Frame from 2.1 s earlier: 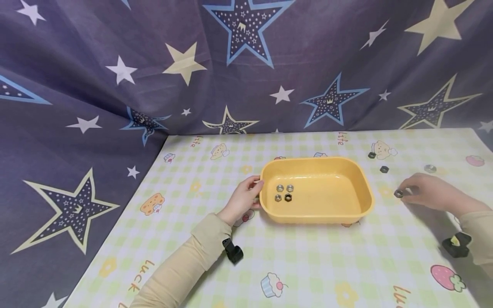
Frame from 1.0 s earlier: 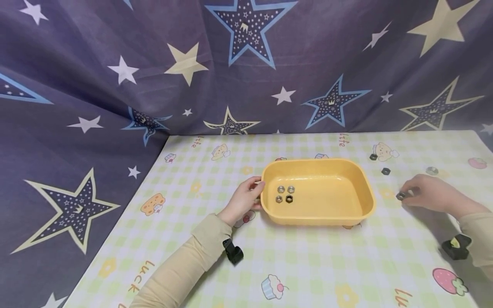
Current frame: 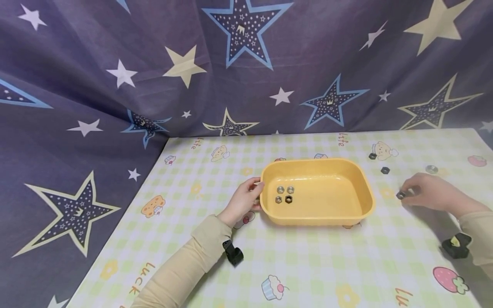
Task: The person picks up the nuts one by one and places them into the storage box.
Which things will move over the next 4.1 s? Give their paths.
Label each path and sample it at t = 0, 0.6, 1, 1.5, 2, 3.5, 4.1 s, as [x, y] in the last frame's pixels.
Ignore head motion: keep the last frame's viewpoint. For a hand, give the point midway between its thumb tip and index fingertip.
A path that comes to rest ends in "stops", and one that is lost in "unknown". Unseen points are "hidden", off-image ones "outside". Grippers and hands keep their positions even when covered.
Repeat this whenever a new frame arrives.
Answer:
black hex nut: [401, 196] [400, 195] [401, 192] [403, 187] [399, 182] [363, 163] [350, 159]
right hand: [392, 197] [392, 197] [393, 193] [395, 189] [390, 182] [357, 165] [344, 161]

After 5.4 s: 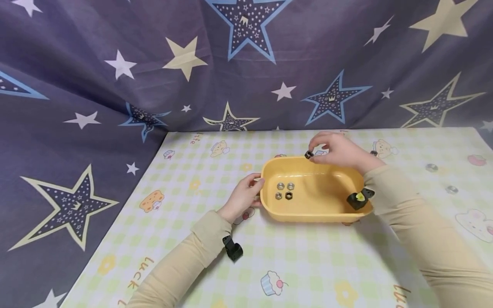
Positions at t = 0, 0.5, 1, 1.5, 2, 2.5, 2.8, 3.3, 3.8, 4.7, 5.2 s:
black hex nut: [308, 155] [302, 160] [299, 162] [297, 173] [298, 184] stops
right hand: [303, 156] [296, 161] [293, 164] [292, 174] [295, 185] [300, 184] [300, 184] [300, 185] [300, 185] [296, 185] [297, 177]

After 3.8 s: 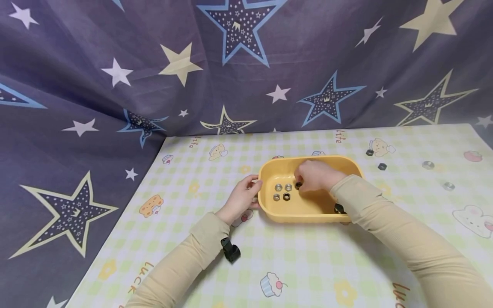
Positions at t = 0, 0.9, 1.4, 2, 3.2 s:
right hand: [297, 186] [293, 186] [293, 177] [310, 167] [355, 167]

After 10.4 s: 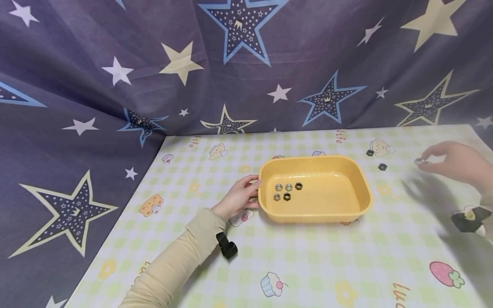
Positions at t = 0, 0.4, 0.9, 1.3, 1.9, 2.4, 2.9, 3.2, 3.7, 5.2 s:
silver hex nut: [419, 162] [407, 158] [386, 149] [372, 146] [339, 145] [317, 150] [304, 158] [296, 167] [292, 176] [296, 195]
right hand: [411, 162] [398, 159] [378, 150] [364, 147] [332, 148] [311, 152] [298, 160] [290, 169] [287, 178] [292, 194]

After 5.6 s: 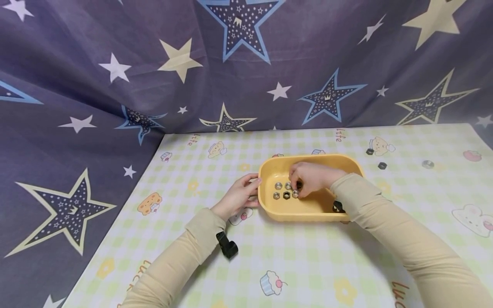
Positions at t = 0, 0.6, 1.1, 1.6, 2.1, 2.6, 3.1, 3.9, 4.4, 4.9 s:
right hand: [291, 195] [287, 190] [284, 175] [298, 169] [324, 163] [340, 162] [363, 154] [377, 162] [375, 165] [374, 166]

